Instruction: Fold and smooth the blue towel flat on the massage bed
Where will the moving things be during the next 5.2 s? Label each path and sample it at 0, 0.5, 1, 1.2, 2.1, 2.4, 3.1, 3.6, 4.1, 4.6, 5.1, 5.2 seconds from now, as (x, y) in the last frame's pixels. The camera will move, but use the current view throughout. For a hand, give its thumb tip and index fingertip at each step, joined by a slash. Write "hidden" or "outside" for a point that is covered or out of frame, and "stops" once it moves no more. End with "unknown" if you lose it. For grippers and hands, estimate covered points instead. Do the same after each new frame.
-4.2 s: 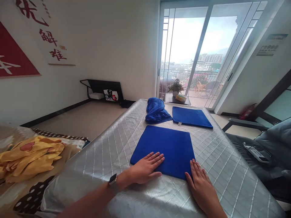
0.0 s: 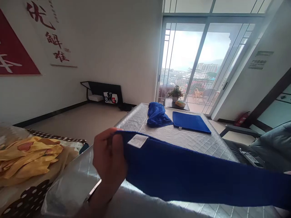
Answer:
blue folded towel: (196, 174) (204, 168) (190, 180) (176, 179) (174, 160) stops
left hand: (119, 134)/(118, 131) (124, 134)/(123, 132) (132, 134)/(131, 131) (147, 135)/(147, 134) (154, 131)/(154, 132) (153, 130)/(153, 131) (155, 137)/(155, 133) (190, 150)/(187, 142) (157, 141)/(154, 135) (160, 166)/(159, 150) (148, 161)/(147, 155) (147, 159)/(144, 160)

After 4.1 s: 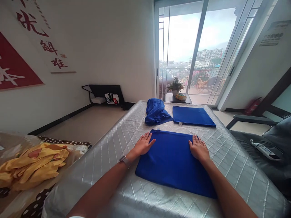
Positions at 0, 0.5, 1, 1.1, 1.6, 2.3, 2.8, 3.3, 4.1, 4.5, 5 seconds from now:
left hand: (155, 140)/(152, 134) (157, 167)/(156, 150) (144, 163)/(144, 156) (143, 161)/(141, 161) (139, 165)/(135, 172) (137, 166)/(133, 172) (164, 160)/(164, 148) (160, 148)/(157, 139) (160, 137)/(158, 131) (154, 135)/(154, 130) (152, 130)/(153, 130)

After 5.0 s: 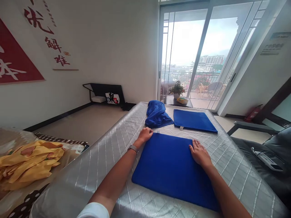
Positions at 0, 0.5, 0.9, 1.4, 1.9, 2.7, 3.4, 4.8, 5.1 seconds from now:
left hand: (152, 133)/(153, 133) (153, 131)/(154, 131) (152, 131)/(153, 131) (152, 131)/(153, 131) (179, 142)/(180, 139) (159, 138)/(156, 132) (200, 149)/(194, 141) (160, 137)/(156, 132) (159, 137)/(155, 131)
right hand: (190, 146)/(193, 140) (197, 143)/(197, 138) (192, 146)/(194, 140) (194, 145)/(195, 139) (191, 146)/(193, 140) (191, 146)/(194, 140) (194, 148)/(193, 141) (192, 147)/(194, 141) (191, 150)/(194, 143)

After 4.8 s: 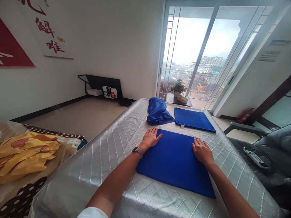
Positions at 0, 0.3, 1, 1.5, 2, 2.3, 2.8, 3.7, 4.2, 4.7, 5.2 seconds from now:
left hand: (162, 134)/(158, 128) (162, 134)/(157, 128) (186, 151)/(182, 142) (156, 151)/(152, 141) (164, 156)/(159, 143) (201, 179)/(197, 160) (158, 164)/(156, 150) (154, 173)/(151, 151) (199, 169)/(193, 153) (173, 155)/(169, 142) (160, 150)/(156, 138)
right hand: (193, 145)/(194, 139) (192, 147)/(194, 141) (192, 148)/(194, 141) (193, 147)/(194, 140) (194, 173)/(197, 161) (195, 174)/(196, 162) (194, 173)/(196, 161) (190, 155)/(192, 146) (192, 158)/(191, 149) (191, 156)/(192, 147) (190, 145)/(192, 139)

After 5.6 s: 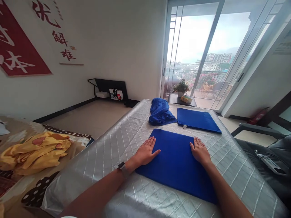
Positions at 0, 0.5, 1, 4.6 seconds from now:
left hand: (161, 150)/(156, 139) (182, 148)/(177, 139) (183, 143)/(178, 136) unknown

